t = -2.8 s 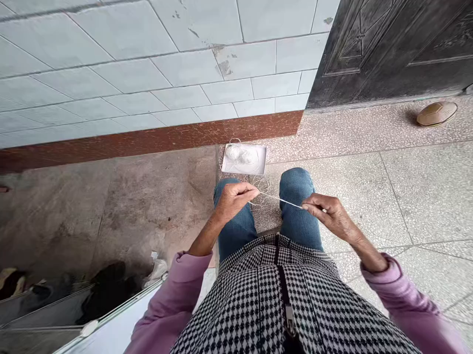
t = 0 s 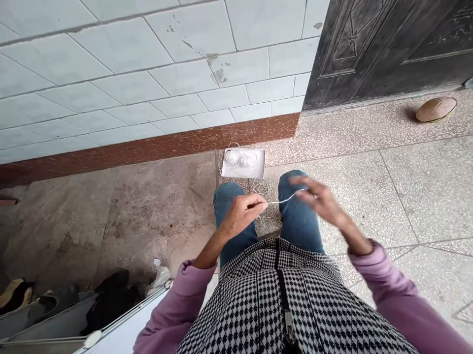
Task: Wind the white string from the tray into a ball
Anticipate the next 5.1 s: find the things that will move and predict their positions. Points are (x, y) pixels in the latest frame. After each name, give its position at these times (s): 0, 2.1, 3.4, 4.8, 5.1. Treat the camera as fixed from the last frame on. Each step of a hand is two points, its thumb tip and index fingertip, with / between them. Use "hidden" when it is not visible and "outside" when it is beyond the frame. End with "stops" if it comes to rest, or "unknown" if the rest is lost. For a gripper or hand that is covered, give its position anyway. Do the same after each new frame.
white string: (282, 202) (301, 189) (297, 187) (290, 207) (287, 190)
left hand: (264, 203)/(262, 210) (254, 191)/(252, 196) (236, 193)/(235, 197) (284, 208)/(288, 210) (225, 190)/(229, 193)

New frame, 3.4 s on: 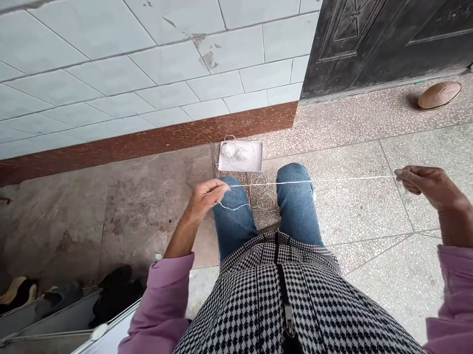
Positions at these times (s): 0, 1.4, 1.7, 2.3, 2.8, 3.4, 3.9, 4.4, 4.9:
white string: (296, 182) (289, 203) (285, 185) (290, 190) (288, 187) (269, 202) (278, 185) (287, 189) (277, 181)
left hand: (233, 189)/(233, 193) (283, 204)/(287, 205) (222, 187)/(226, 189) (270, 190)/(271, 195) (245, 187)/(245, 193) (261, 201)/(260, 207) (209, 194)/(210, 197) (275, 193)/(275, 199) (213, 190)/(214, 192)
right hand: (394, 166)/(400, 179) (293, 202)/(297, 209) (335, 186)/(339, 193) (309, 198)/(311, 202) (347, 183)/(349, 189) (276, 206)/(273, 211) (343, 178)/(349, 185) (305, 190)/(309, 196) (336, 181)/(338, 187)

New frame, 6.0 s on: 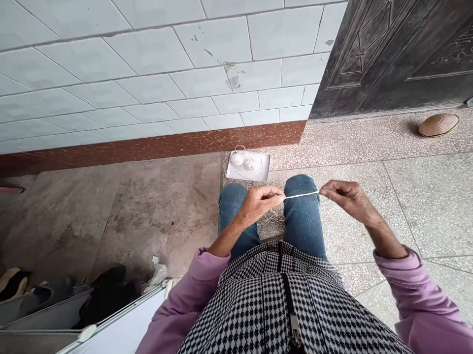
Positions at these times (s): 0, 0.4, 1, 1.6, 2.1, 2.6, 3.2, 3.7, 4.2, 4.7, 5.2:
white string: (302, 195) (298, 181) (256, 206) (289, 179) (254, 186) (255, 193) (291, 179) (249, 190) (258, 204) (299, 192) (281, 180)
left hand: (285, 195)/(285, 200) (239, 183)/(236, 186) (196, 189)/(198, 186) (235, 185)/(235, 189) (167, 200)/(168, 200) (201, 192)/(203, 192) (240, 179)/(239, 185) (156, 198)/(155, 203) unknown
right hand: (318, 193)/(320, 199) (370, 181)/(373, 187) (341, 182)/(344, 190) (333, 182)/(335, 189) (355, 173)/(357, 181) (343, 173)/(346, 182) (349, 184)/(351, 193) (369, 176)/(370, 186) (337, 178)/(338, 186) (315, 191)/(315, 199) (347, 184)/(348, 192)

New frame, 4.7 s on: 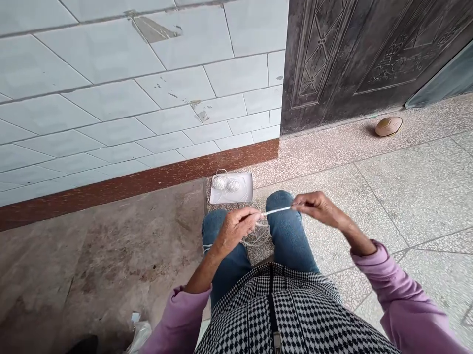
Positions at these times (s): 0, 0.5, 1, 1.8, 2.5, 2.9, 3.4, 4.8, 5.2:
white string: (276, 210) (259, 201) (210, 218) (266, 213) (243, 222) (247, 236) (231, 233) (241, 266) (232, 259)
left hand: (259, 216)/(261, 222) (196, 214)/(195, 216) (103, 249)/(103, 253) (264, 215)/(265, 211) (254, 226)/(256, 227) (246, 239)/(247, 251) (200, 224)/(215, 234) (239, 289)/(247, 304) (232, 237)/(243, 243)
right hand: (290, 207)/(294, 214) (321, 194)/(325, 200) (299, 194)/(305, 200) (260, 203)/(262, 209) (246, 230)/(249, 236) (250, 233)/(253, 233) (235, 234)/(240, 242) (241, 248)/(249, 253) (237, 271)/(243, 280)

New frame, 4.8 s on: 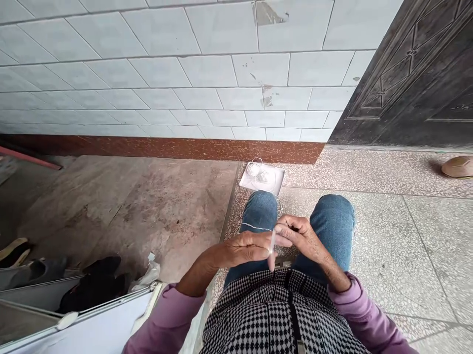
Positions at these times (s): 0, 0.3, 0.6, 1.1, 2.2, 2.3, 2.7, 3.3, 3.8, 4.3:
white string: (273, 241) (262, 233) (271, 229) (265, 220) (272, 240) (275, 252) (269, 222) (255, 252) (260, 230) (249, 238)
left hand: (271, 258)/(271, 278) (272, 210)/(277, 222) (276, 235)/(276, 248) (259, 226)/(272, 250) (275, 249)/(280, 259) (273, 268)/(280, 283) (273, 230)/(285, 242) (248, 260)/(259, 289) (266, 240)/(267, 250) (245, 237)/(263, 253)
right hand: (277, 224)/(278, 235) (265, 246)/(263, 259) (283, 236)/(281, 247) (284, 225)/(277, 236) (287, 240)/(285, 251) (285, 239)/(285, 250) (261, 250)/(258, 264) (273, 241)/(268, 251) (276, 242)/(273, 254) (262, 249)/(258, 265)

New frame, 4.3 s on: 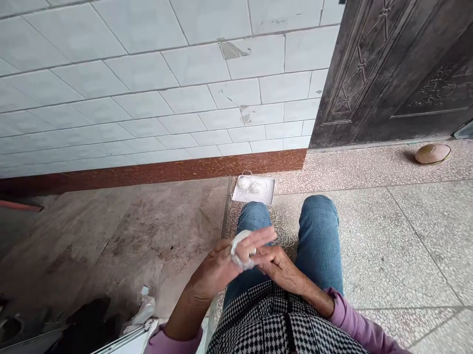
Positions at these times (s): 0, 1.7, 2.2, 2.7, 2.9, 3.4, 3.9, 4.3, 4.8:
white string: (238, 249) (218, 239) (270, 191) (312, 169) (308, 176) (300, 190) (236, 168) (171, 139) (214, 152)
left hand: (231, 247)/(250, 260) (212, 251)/(224, 274) (266, 182)/(285, 191) (314, 157)/(318, 175) (313, 158)/(313, 179) (306, 200)/(298, 206) (214, 140)/(234, 159) (145, 117)/(162, 122) (204, 131)/(216, 139)

